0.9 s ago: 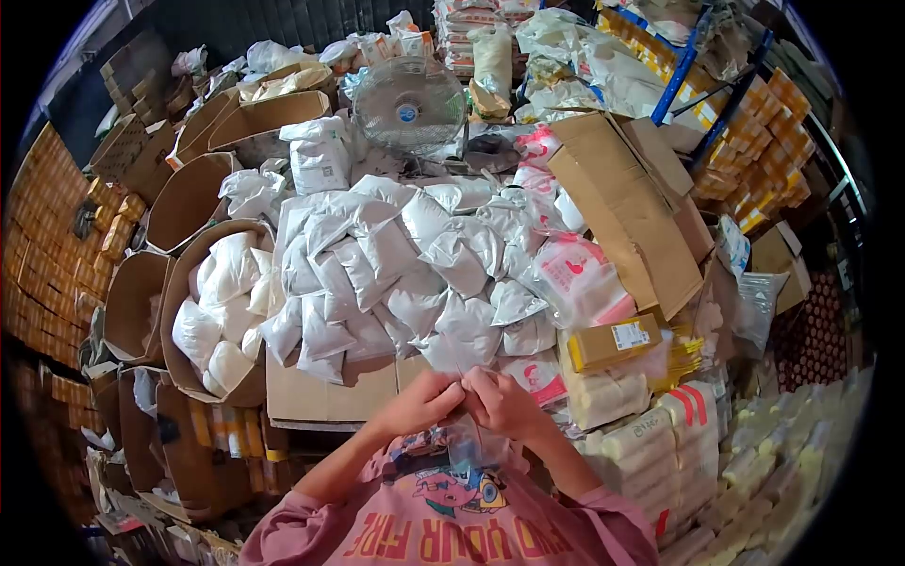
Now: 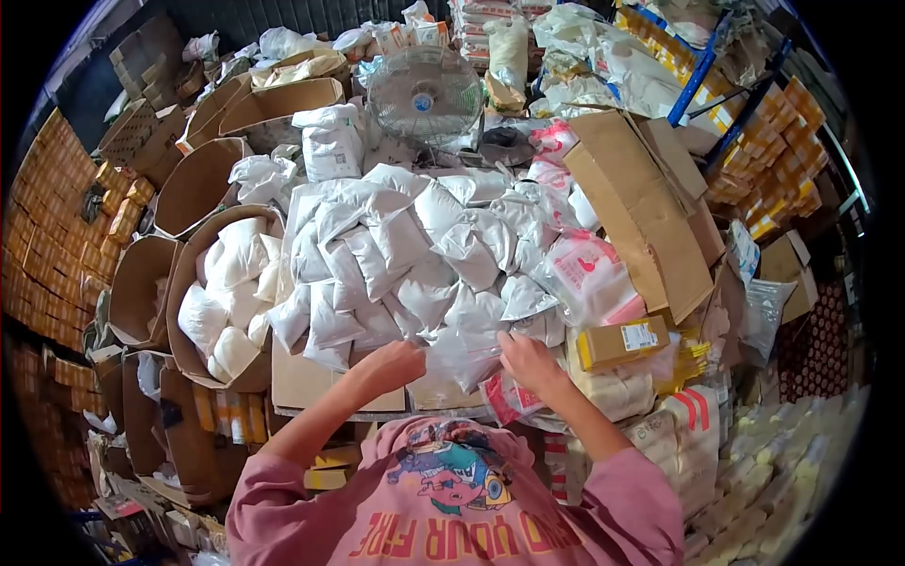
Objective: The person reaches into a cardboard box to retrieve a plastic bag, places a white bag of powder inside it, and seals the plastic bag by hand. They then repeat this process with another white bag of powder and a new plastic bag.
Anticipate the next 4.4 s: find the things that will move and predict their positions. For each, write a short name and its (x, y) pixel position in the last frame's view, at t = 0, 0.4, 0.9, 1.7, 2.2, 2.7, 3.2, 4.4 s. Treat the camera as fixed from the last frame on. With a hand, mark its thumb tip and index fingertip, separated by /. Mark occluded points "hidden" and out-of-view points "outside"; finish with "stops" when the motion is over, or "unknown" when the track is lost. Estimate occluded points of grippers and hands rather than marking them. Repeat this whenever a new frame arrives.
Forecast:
clear plastic zip bag: (462, 361) (449, 361) (403, 371) (452, 387) (455, 443) (495, 448) (515, 418) (470, 452)
left hand: (412, 369)/(407, 370) (430, 352)/(423, 345) (394, 336)/(402, 325) (414, 389)/(420, 381) (412, 435)/(413, 430) (443, 398)/(448, 397) (488, 371)/(488, 377) (434, 406)/(436, 416)
right hand: (504, 352)/(508, 346) (452, 360)/(463, 351) (410, 398)/(413, 392) (491, 384)/(489, 381) (499, 454)/(496, 451) (545, 407)/(549, 407) (531, 385)/(531, 386) (483, 409)/(481, 412)

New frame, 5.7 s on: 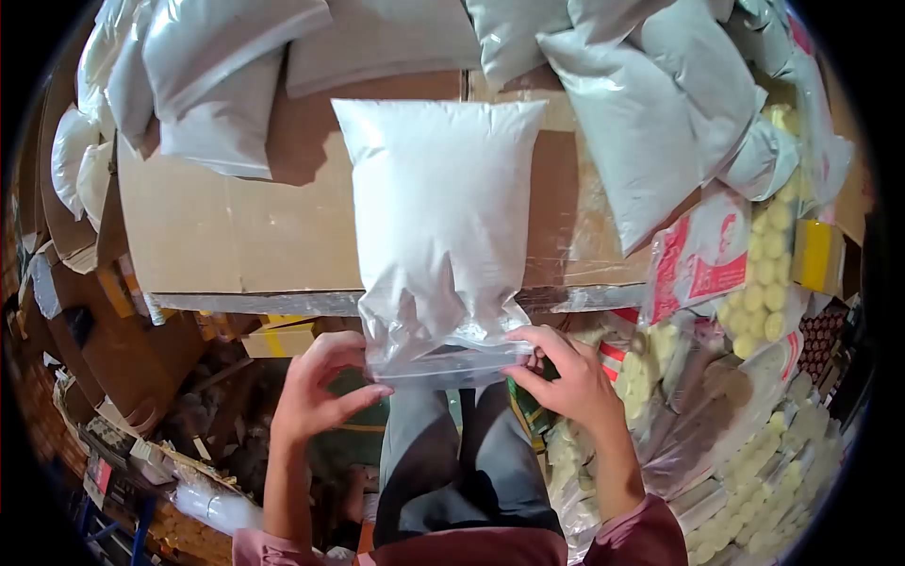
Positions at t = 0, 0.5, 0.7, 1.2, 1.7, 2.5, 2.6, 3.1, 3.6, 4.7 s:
clear plastic zip bag: (445, 368) (463, 348) (461, 364) (435, 353) (437, 350) (425, 290) (431, 306) (466, 293) (445, 385) outside
white bag of powder: (441, 219) (441, 219) (441, 219) (443, 209) (439, 197) (427, 159) (429, 171) (437, 201) (433, 246) (463, 462)
left hand: (385, 392)/(361, 339) (402, 364)/(403, 334) (398, 365)/(401, 342) (368, 340)/(361, 343) (360, 303)/(354, 319) (363, 183)/(337, 183) (361, 183)/(343, 198) (372, 196)/(356, 196) (303, 317)/(312, 317) (266, 556)/outside
right hand: (517, 371)/(516, 339) (523, 335)/(538, 326) (518, 334)/(536, 334) (496, 323)/(523, 319) (511, 289)/(536, 275) (494, 168)/(524, 179) (491, 166)/(515, 188) (487, 137)/(510, 162) (550, 294)/(569, 270) (662, 531)/(651, 555)

